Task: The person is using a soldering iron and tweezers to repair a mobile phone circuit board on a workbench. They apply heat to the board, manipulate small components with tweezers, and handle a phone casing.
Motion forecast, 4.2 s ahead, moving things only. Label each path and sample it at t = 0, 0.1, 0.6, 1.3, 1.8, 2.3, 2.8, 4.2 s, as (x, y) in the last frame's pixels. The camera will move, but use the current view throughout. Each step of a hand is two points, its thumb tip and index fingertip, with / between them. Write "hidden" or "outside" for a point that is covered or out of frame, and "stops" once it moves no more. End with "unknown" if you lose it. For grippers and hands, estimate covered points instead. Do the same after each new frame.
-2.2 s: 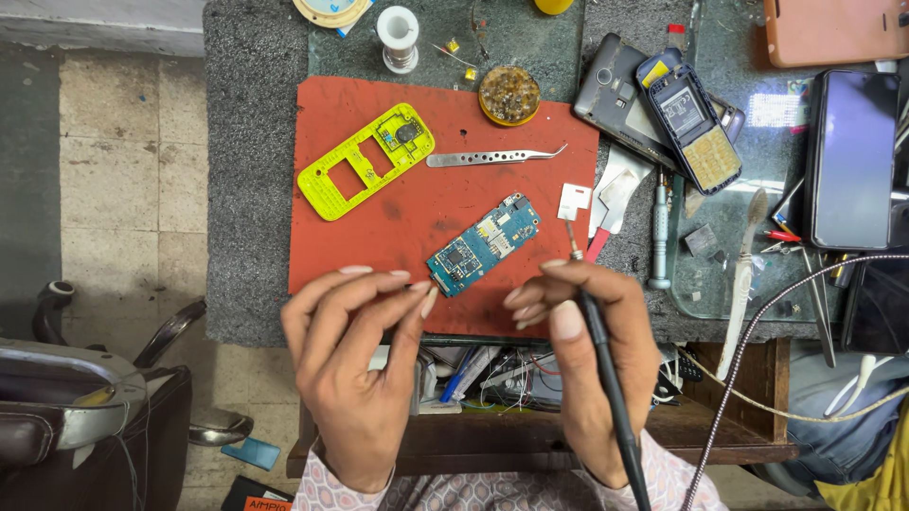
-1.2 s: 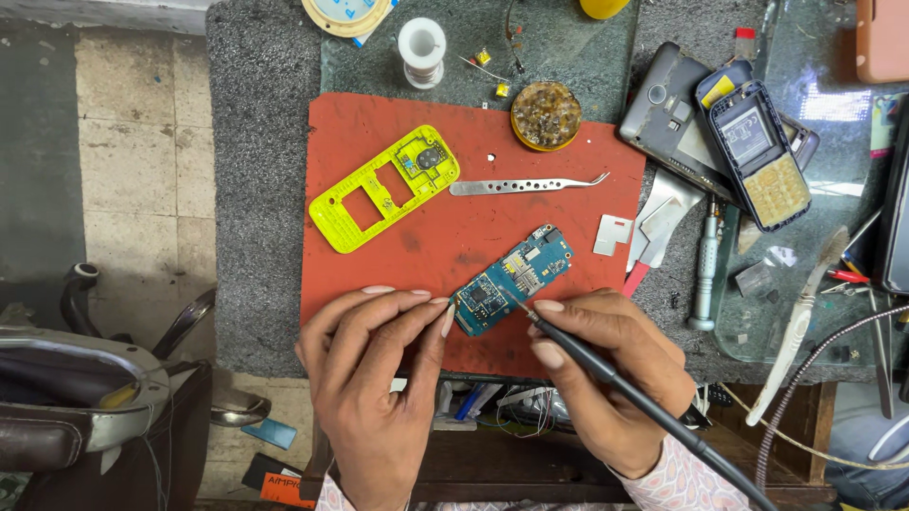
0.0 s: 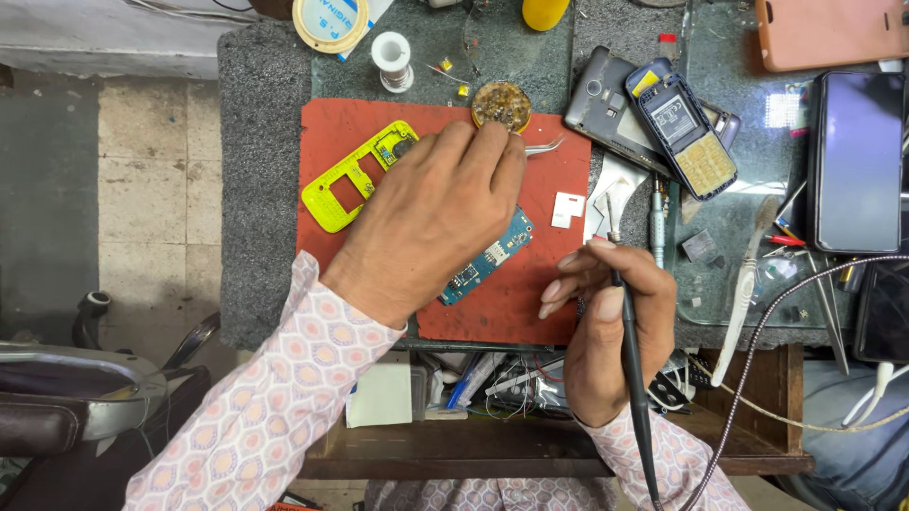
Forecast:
black soldering iron: (631, 355) (633, 353) (623, 357) (611, 355) (608, 354) (605, 352) (605, 352) (555, 349)
curved metal tweezers: (533, 149) (528, 150) (456, 210) (365, 285) (398, 302) (402, 296) (406, 293) (417, 294)
left hand: (486, 183)/(495, 144) (490, 200)/(499, 146) (375, 312)/(380, 265) (367, 312)/(362, 270) (388, 323)/(389, 285) (388, 317)/(390, 279) (396, 312)/(394, 280) (401, 330)/(400, 281)
right hand: (611, 296)/(604, 251) (617, 296)/(606, 253) (602, 307)/(590, 254) (580, 300)/(565, 257) (578, 297)/(559, 259) (574, 295)/(556, 258) (573, 296)/(555, 260) (482, 307)/(488, 294)

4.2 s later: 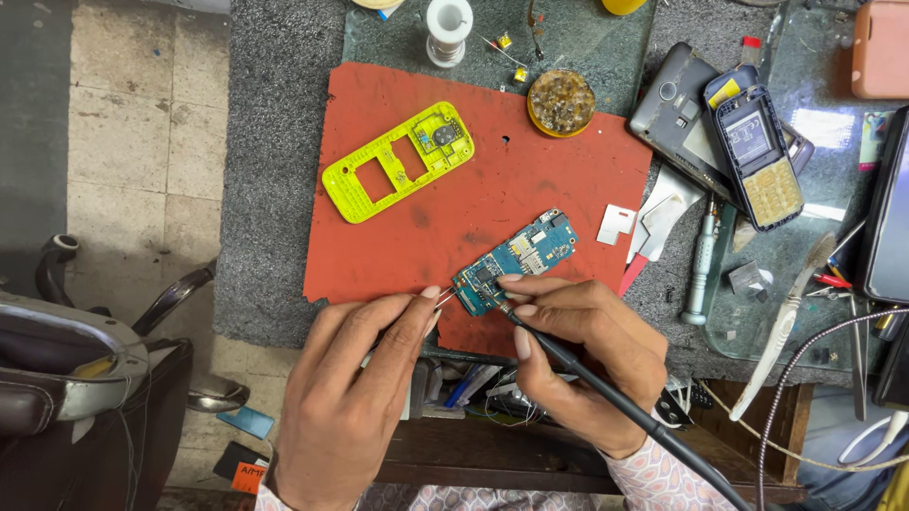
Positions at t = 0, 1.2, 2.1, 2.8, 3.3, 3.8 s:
black soldering iron: (604, 387) (588, 391) (584, 387) stops

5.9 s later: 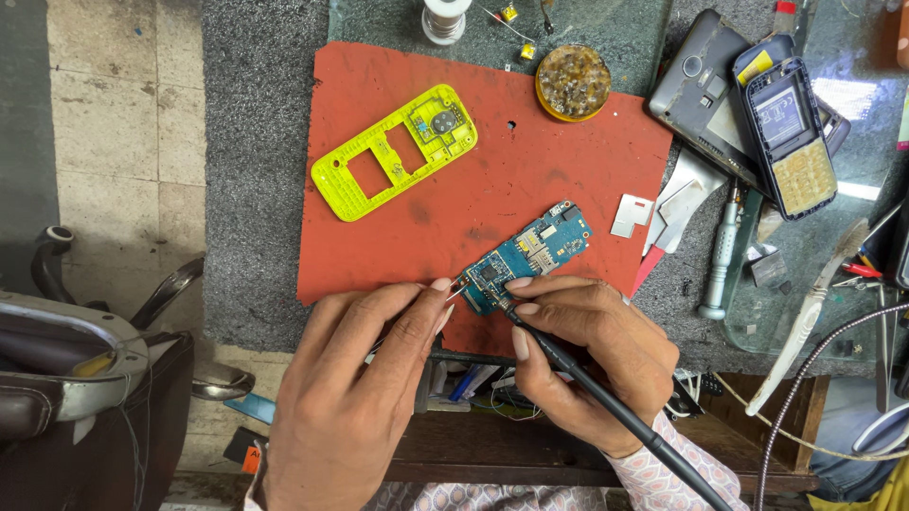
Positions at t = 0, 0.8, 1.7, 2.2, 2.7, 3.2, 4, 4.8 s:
left hand: (432, 336)/(441, 283) (418, 354)/(445, 293) (430, 360)/(447, 297) (436, 360)/(448, 296) (440, 357)/(449, 296) (443, 352)/(451, 295) (437, 353)/(448, 294) (442, 359)/(454, 300)

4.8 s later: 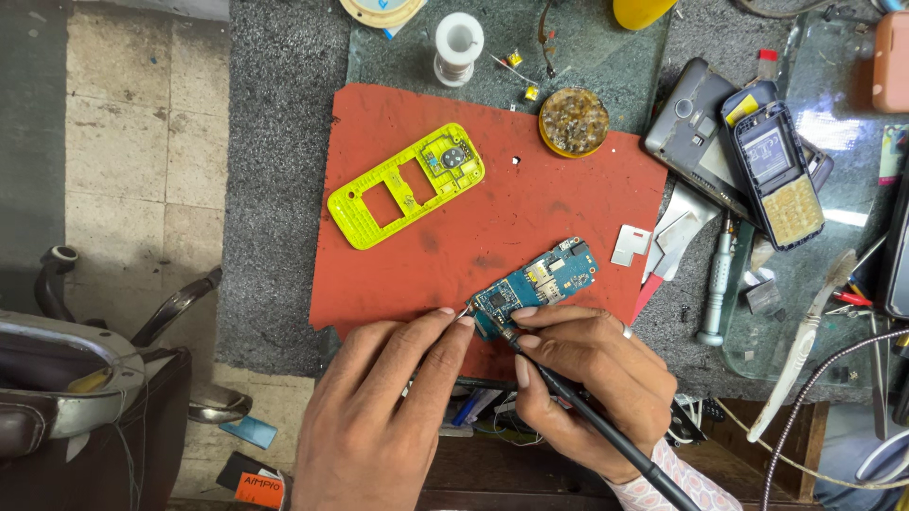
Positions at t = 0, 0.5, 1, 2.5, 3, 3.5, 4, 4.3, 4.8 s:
black soldering iron: (592, 416) (597, 418) (600, 421) (609, 393) stops
curved metal tweezers: (463, 312) (425, 359) (419, 365) (428, 388) stops
left hand: (448, 380)/(461, 323) (457, 396)/(416, 314) (425, 403)/(406, 335) (455, 376)/(438, 346) stops
right hand: (520, 351)/(535, 345) (524, 351)/(538, 347) (526, 353)/(540, 349) (541, 344)/(556, 331) (538, 345)/(553, 329) stops

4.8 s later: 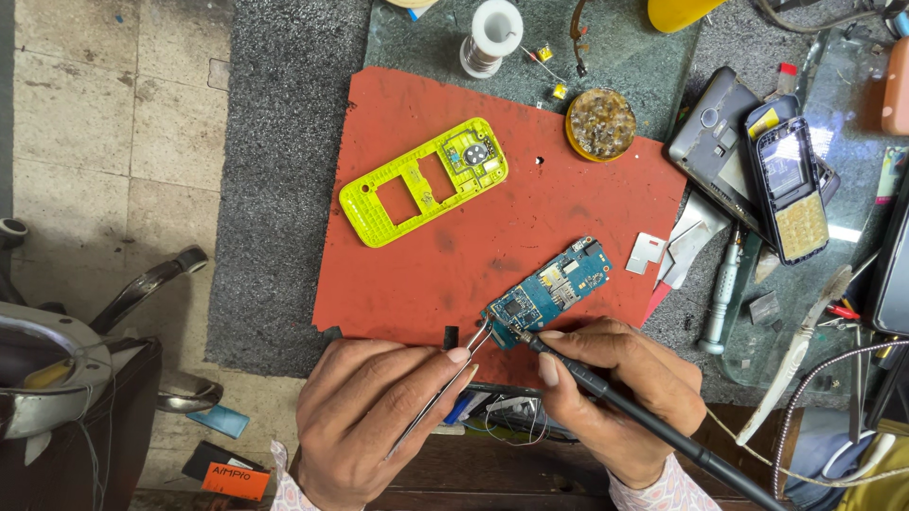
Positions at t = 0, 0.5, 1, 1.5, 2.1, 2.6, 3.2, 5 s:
black soldering iron: (619, 402) (618, 403) (620, 403) (620, 403) (660, 394) (730, 280) (737, 276) (622, 421)
right hand: (545, 351)/(563, 335) (543, 352)/(564, 335) (550, 350)/(566, 337) (549, 349)/(565, 335) (592, 336)/(604, 323) (661, 188)/(669, 160) (675, 198)/(679, 175) (553, 361)/(564, 351)

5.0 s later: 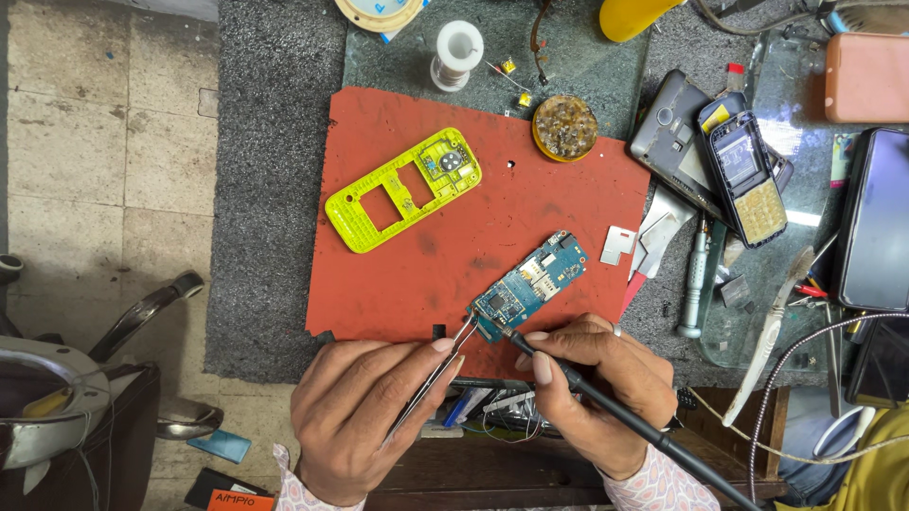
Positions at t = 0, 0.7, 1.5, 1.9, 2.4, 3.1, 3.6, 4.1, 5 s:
black soldering iron: (604, 400) (604, 401) (614, 404) (607, 400) (606, 397) (631, 393) (590, 390) (578, 401) (579, 391)
curved metal tweezers: (429, 383) (429, 382) (430, 382) (430, 381) (428, 380) (427, 384) (423, 381) (406, 335) (460, 118)
left hand: (448, 370)/(441, 342) (448, 368)/(440, 341) (449, 368)/(441, 342) (450, 367)/(440, 342) (450, 366)/(440, 342) (451, 368)/(440, 340) (437, 371)/(424, 329) (401, 345)/(395, 308) (415, 169)/(431, 133)
right hand: (535, 350)/(544, 339) (540, 350)/(548, 342) (548, 349)/(556, 343) (540, 347)/(547, 339) (542, 345)/(549, 338) (574, 345)/(570, 340) (548, 333)/(542, 305) (534, 333)/(532, 310) (536, 333)/(537, 307)

